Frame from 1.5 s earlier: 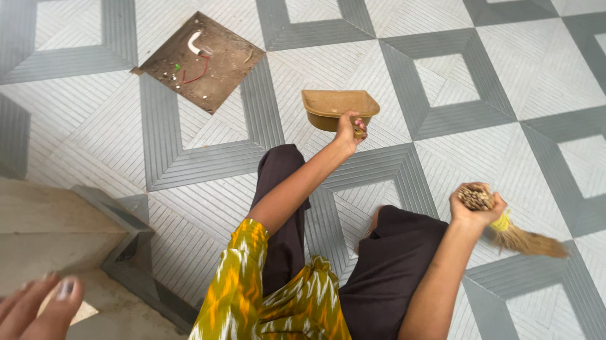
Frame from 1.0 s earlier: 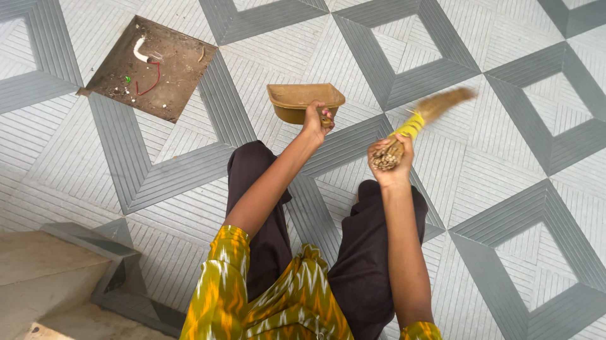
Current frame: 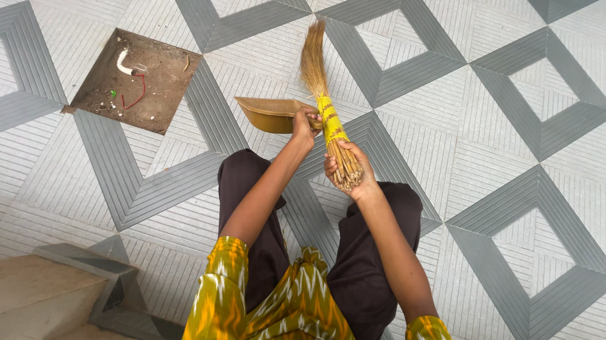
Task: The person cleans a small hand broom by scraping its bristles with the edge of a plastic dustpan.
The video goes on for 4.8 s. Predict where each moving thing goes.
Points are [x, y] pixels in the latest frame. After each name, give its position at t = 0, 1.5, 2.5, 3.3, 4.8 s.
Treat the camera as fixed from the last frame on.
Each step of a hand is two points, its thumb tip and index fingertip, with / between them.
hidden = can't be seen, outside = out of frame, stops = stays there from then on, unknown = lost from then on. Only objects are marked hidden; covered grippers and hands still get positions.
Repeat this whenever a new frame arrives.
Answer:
straw hand broom with yellow binding: [328, 111] [328, 114] [467, 126] [529, 236] [376, 116]
tan plastic dustpan: [275, 114] [276, 118] [303, 116] [288, 120] [316, 122]
left hand: [309, 109]/[309, 113] [312, 112]/[313, 116] [317, 115]/[318, 120] [307, 116]/[308, 123] [345, 115]/[345, 121]
right hand: [343, 141]/[329, 153] [342, 144]/[328, 156] [510, 165]/[474, 156] [532, 192]/[523, 182] [375, 138]/[361, 138]

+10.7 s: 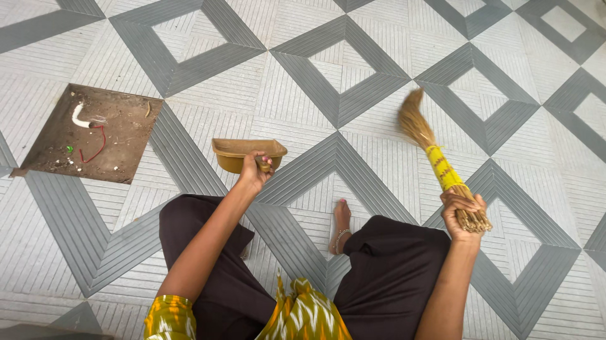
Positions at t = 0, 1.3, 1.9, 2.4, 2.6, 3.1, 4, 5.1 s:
straw hand broom with yellow binding: [438, 161] [347, 130] [328, 117] [330, 120] [332, 123] [337, 131] stops
tan plastic dustpan: [246, 154] [273, 159] [292, 140] [295, 146] [276, 117] [179, 7] outside [285, 134]
left hand: [261, 152]/[261, 157] [295, 162]/[301, 165] [317, 146]/[326, 146] [320, 144]/[322, 148] [297, 128]/[297, 133] [212, 32]/[216, 46] [209, 4]/[210, 19] [300, 146]/[303, 151]
right hand: [478, 193]/[454, 190] [337, 148]/[330, 153] [343, 136]/[330, 142] [352, 140]/[335, 149] [350, 141]/[334, 151] [353, 146]/[338, 154] [361, 146]/[341, 155] [355, 154]/[337, 165]

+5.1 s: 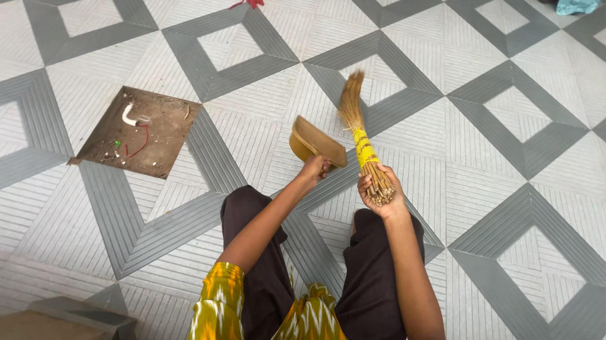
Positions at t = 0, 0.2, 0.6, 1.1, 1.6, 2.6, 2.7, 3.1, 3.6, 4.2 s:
straw hand broom with yellow binding: [363, 142] [358, 142] [352, 142] [370, 137] [438, 160] [436, 177] [426, 176] [404, 169] [414, 173] [441, 166]
tan plastic dustpan: [313, 144] [315, 160] [313, 145] [317, 145] [300, 147] [340, 170] [343, 173] [323, 147] [336, 155] [323, 152]
left hand: [327, 155]/[330, 160] [329, 157]/[330, 161] [331, 155]/[335, 158] [333, 153]/[333, 158] [307, 151]/[308, 157] [343, 183]/[341, 191] [348, 185]/[346, 193] [333, 160]/[343, 165] [345, 160]/[350, 165] [339, 158]/[339, 163]
right hand: [380, 164]/[361, 174] [371, 163]/[357, 168] [359, 164]/[349, 167] [387, 156]/[373, 158] [486, 190]/[445, 180] [411, 180]/[406, 181] [397, 175]/[392, 178] [368, 157]/[362, 158] [384, 163]/[376, 165] [417, 178]/[410, 181]

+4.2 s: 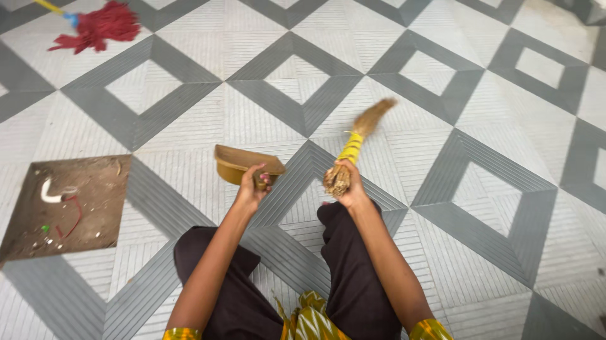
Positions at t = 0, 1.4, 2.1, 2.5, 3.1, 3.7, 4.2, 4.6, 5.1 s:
straw hand broom with yellow binding: [354, 144] [303, 150] [295, 150] [294, 150] [298, 150] [293, 153] stops
tan plastic dustpan: [243, 165] [259, 168] [258, 175] [263, 159] [271, 159] [263, 160] stops
left hand: [262, 165]/[263, 170] [280, 169]/[279, 178] [276, 171]/[292, 174] [282, 168]/[296, 178] [285, 165]/[297, 169] [281, 168]/[293, 173] stops
right hand: [338, 161]/[334, 166] [293, 175]/[285, 179] [286, 177]/[281, 186] [295, 186]/[296, 192] outside [327, 193]/[323, 172] [280, 235]/[279, 229] [304, 242]/[306, 241] [289, 224]/[287, 217]

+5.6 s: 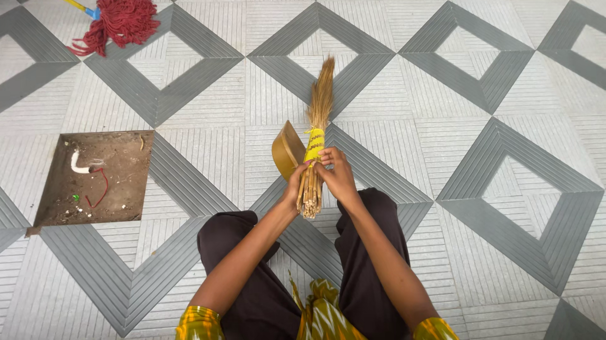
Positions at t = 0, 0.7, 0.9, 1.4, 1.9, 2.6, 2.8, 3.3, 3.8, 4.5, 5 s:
straw hand broom with yellow binding: [316, 140] [318, 132] [321, 132] [380, 130] [478, 144] [483, 182] [440, 153] [283, 139] [310, 127] [359, 127] [353, 129]
tan plastic dustpan: [288, 151] [285, 145] [283, 152] [248, 158] [272, 166] [275, 165] [276, 166] [234, 169] [248, 166] stops
left hand: [306, 163]/[319, 171] [300, 159]/[318, 163] [296, 158]/[307, 161] [271, 156]/[271, 157] [257, 158]/[259, 164] [264, 157]/[265, 162] [267, 157]/[267, 164] [259, 147]/[262, 150] [263, 145]/[266, 150] [269, 144]/[272, 152] [272, 147]/[276, 154]
right hand: [314, 166]/[319, 155] [308, 163]/[304, 164] [314, 159]/[308, 161] [410, 153]/[381, 146] [508, 174]/[477, 158] [447, 167]/[444, 171] [406, 156]/[401, 160] [306, 166]/[291, 176] [360, 147]/[329, 154] [364, 147]/[357, 148] [354, 148]/[347, 148]

